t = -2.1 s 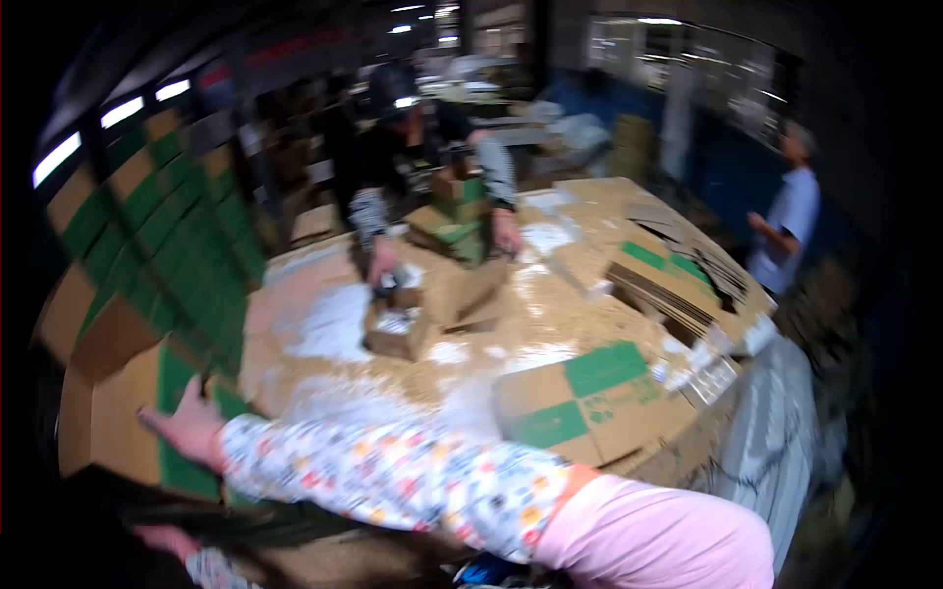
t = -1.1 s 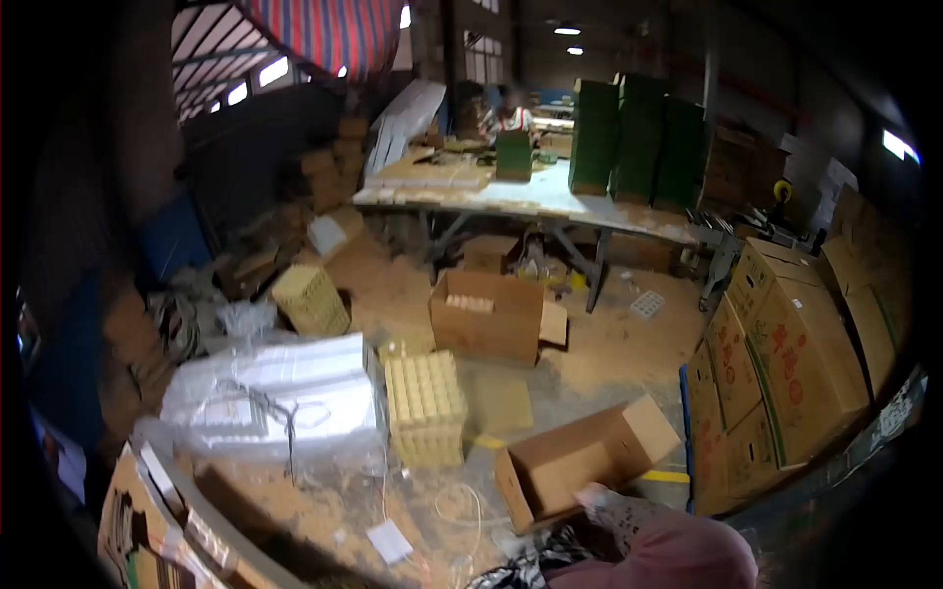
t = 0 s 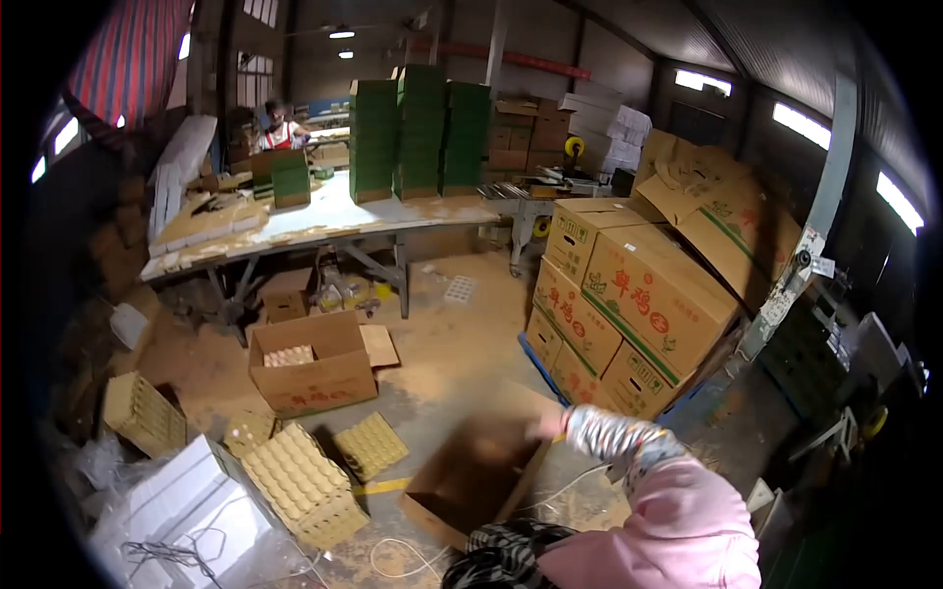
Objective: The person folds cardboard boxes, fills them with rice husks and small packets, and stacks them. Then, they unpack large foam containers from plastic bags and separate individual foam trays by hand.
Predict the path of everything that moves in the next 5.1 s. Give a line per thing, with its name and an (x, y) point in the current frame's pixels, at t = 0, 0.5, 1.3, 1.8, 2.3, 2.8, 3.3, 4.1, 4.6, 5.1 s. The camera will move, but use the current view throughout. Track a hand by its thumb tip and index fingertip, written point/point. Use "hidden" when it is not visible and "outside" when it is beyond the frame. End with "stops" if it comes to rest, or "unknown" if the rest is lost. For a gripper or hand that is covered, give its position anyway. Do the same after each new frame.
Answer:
left hand: (317, 552)/(289, 547) (309, 542)/(288, 537) outside unknown
right hand: (529, 428)/(534, 408) (606, 168)/(627, 140) outside unknown

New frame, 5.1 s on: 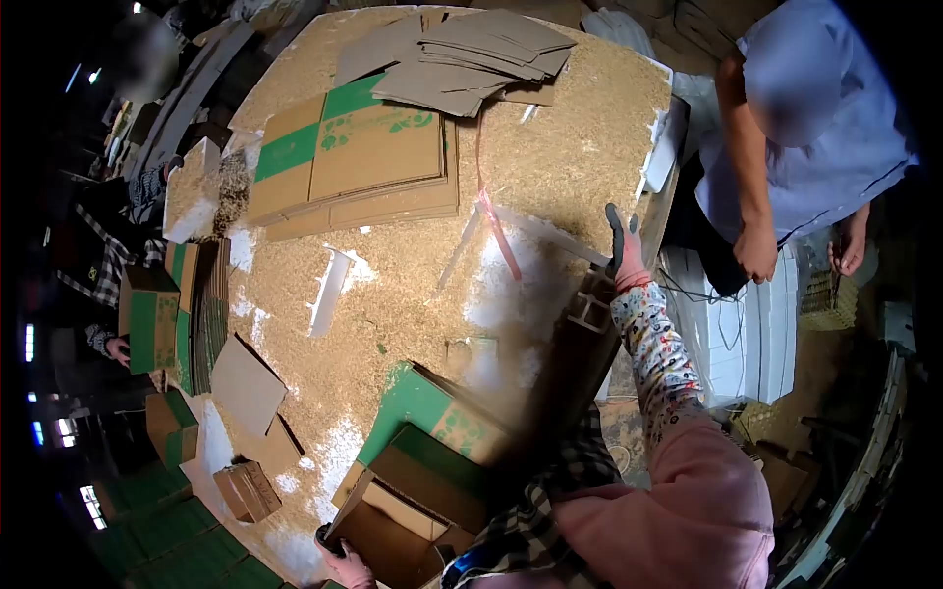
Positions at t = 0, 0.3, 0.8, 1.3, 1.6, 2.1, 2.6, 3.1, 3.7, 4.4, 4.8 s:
green and brown cardboard box: (405, 515) (401, 500) (437, 494) (411, 490) (397, 487) (418, 486) (418, 486) (418, 486) (411, 487) (391, 494) outside
white foam tray of rice husks: (548, 199) (508, 331) (366, 503) (387, 503) (398, 503) (398, 503) (398, 503) (398, 503) hidden hidden hidden
brown cardboard sheet: hidden hidden hidden hidden hidden hidden (399, 74) (317, 417) (391, 518) (380, 512) outside
left hand: (336, 540)/(305, 531) (327, 548)/(311, 535) (340, 524)/(345, 512) unknown
right hand: (612, 209)/(610, 211) (592, 364)/(571, 336) (376, 535)/(376, 496) unknown

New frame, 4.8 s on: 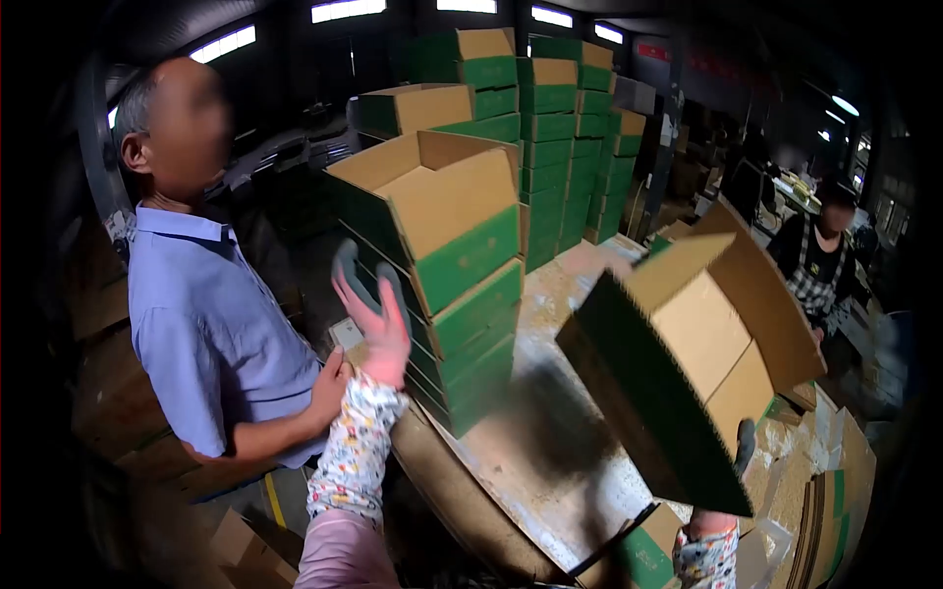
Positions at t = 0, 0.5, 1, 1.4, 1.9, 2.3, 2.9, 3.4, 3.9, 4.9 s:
green and brown cardboard box: (685, 353) (443, 167) stops
green and brown cardboard box: (703, 572) (703, 572) (703, 572) outside outside (702, 577) outside outside outside (691, 578)
white foam tray of rice husks: hidden hidden hidden hidden hidden hidden hidden hidden (775, 580) outside
left hand: (385, 287)/(353, 261) (349, 203)/(361, 204) (543, 495)/(531, 463) outside/(642, 555) outside/(701, 584) outside/(691, 578) outside/(681, 565) (698, 559)/(698, 526) (700, 545)/(711, 536) (720, 525)/(721, 526)
right hand: (748, 429)/(726, 408) (498, 154)/(502, 198) outside outside (722, 575)/(738, 556) (713, 574)/(733, 552) (710, 579)/(737, 556) outside outside unknown

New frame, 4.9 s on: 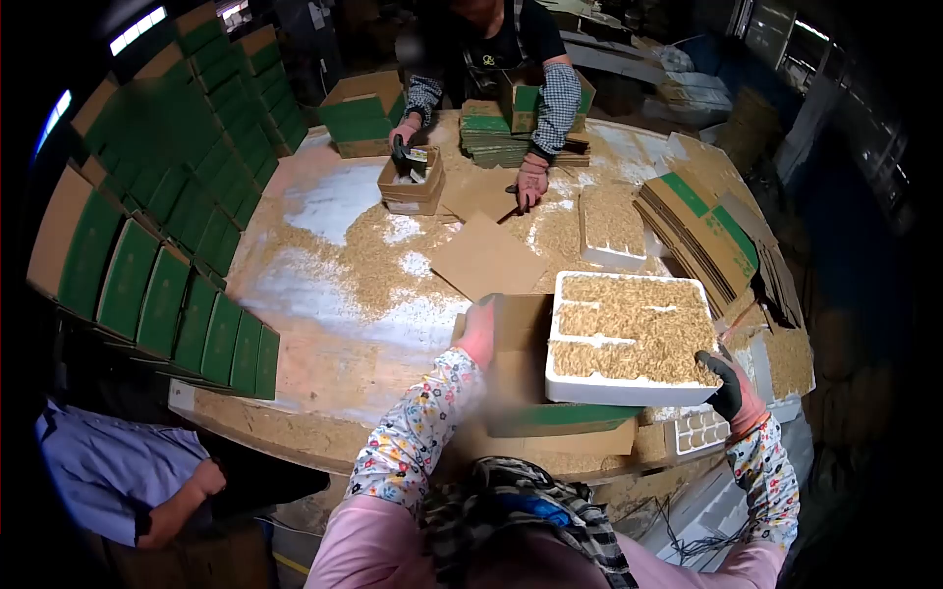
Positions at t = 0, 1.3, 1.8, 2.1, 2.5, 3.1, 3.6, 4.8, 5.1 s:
green and brown cardboard box: (538, 368) (544, 388) (544, 388) (544, 388) (549, 385) (248, 223) hidden hidden hidden
stack of green boxes: (209, 336) (209, 336) (209, 336) (209, 336) (209, 336) (209, 336) (209, 336) (203, 230) (205, 195)
white foam tray of rice husks: (631, 339) (569, 374) hidden hidden hidden hidden hidden hidden hidden
brown cardboard sheet: (486, 259) (604, 266) (591, 332) (553, 372) (548, 383) (263, 188) hidden hidden hidden
small printed packet: hidden (656, 303) (590, 389) hidden hidden hidden hidden hidden hidden
left hand: (508, 303)/(515, 301) (574, 258)/(573, 257) (566, 390)/(564, 376) (544, 436)/(542, 420) (510, 384)/(486, 378) (78, 353)/(63, 363) (52, 289)/(56, 278) unknown
right hand: (694, 378)/(692, 354) (667, 302)/(667, 304) (586, 431)/(586, 390) (568, 408)/(581, 375) (596, 377)/(603, 355) (346, 222)/(331, 222) (53, 189)/(85, 160) unknown

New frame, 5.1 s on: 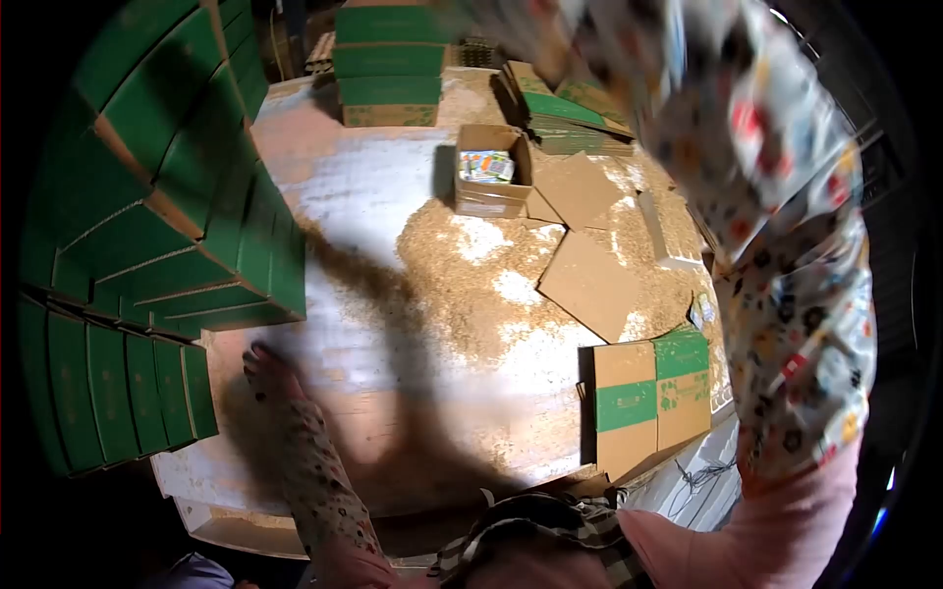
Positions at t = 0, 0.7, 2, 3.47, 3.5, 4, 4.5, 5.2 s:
green and brown cardboard box: (653, 398) (675, 389) (798, 341) (763, 342) (752, 347) (739, 359) (741, 353) (762, 352)
stack of green boxes: (199, 221) (377, 198) stops
white foam tray of rice husks: hidden (776, 330) (776, 330) (776, 330) (776, 330) (776, 336) (771, 342) (754, 353)
left hand: (262, 349)/(250, 351) (613, 384)/(582, 380) (808, 341)/(794, 342) (730, 393)/(733, 369) (721, 388)/(724, 366) (741, 327)/(741, 309) (737, 325)/(729, 321) (744, 330)/(742, 314)

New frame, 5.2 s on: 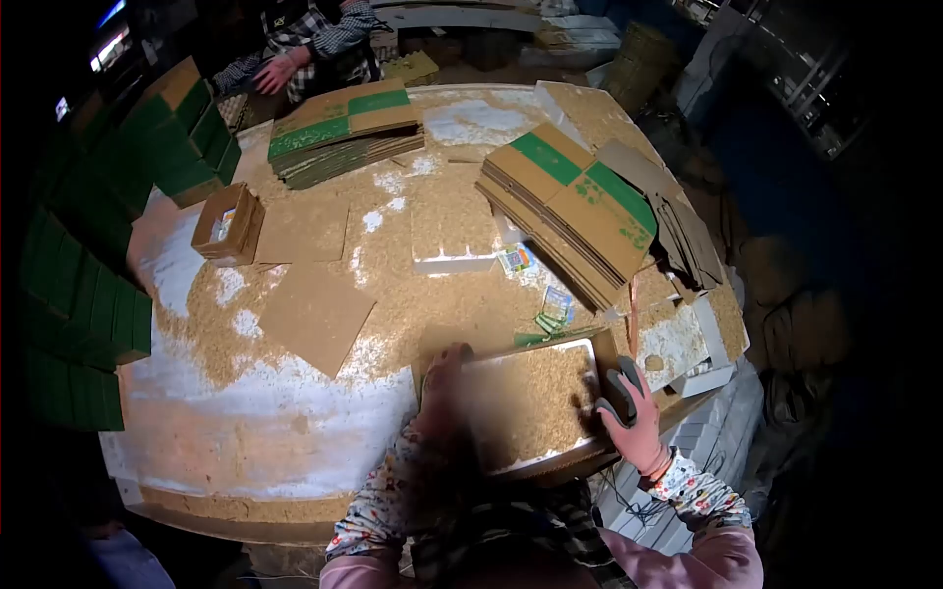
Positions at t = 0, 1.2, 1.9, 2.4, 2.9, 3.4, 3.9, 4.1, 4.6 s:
green and brown cardboard box: (533, 409) (543, 405) (543, 405) (543, 405) (532, 400) (399, 456) (280, 465) stops
green and brown cardboard box: (514, 402) (514, 402) (514, 402) (514, 402) (514, 402) (514, 402) (506, 390) (519, 400) (528, 350)
brown cardboard sheet: (317, 317) (407, 373) (491, 249) (551, 394) (528, 402) (397, 458) (271, 473) stops
small printed packet: hidden (599, 289) (539, 407) hidden hidden hidden hidden hidden hidden
left hand: (472, 375)/(466, 350) (412, 356)/(395, 349) (499, 327)/(486, 307) (507, 441)/(509, 435) (503, 394)/(451, 367) (342, 514)/(351, 507) (465, 442)/(418, 432) (480, 471)/(468, 448) (604, 491)/(562, 460)
right hand: (602, 410)/(616, 377) (588, 306)/(610, 286) (556, 396)/(549, 377) (613, 329)/(639, 281) (578, 384)/(569, 364) (430, 448)/(431, 420) (597, 425)/(612, 410) (695, 395)/(685, 378) (599, 340)/(618, 300)

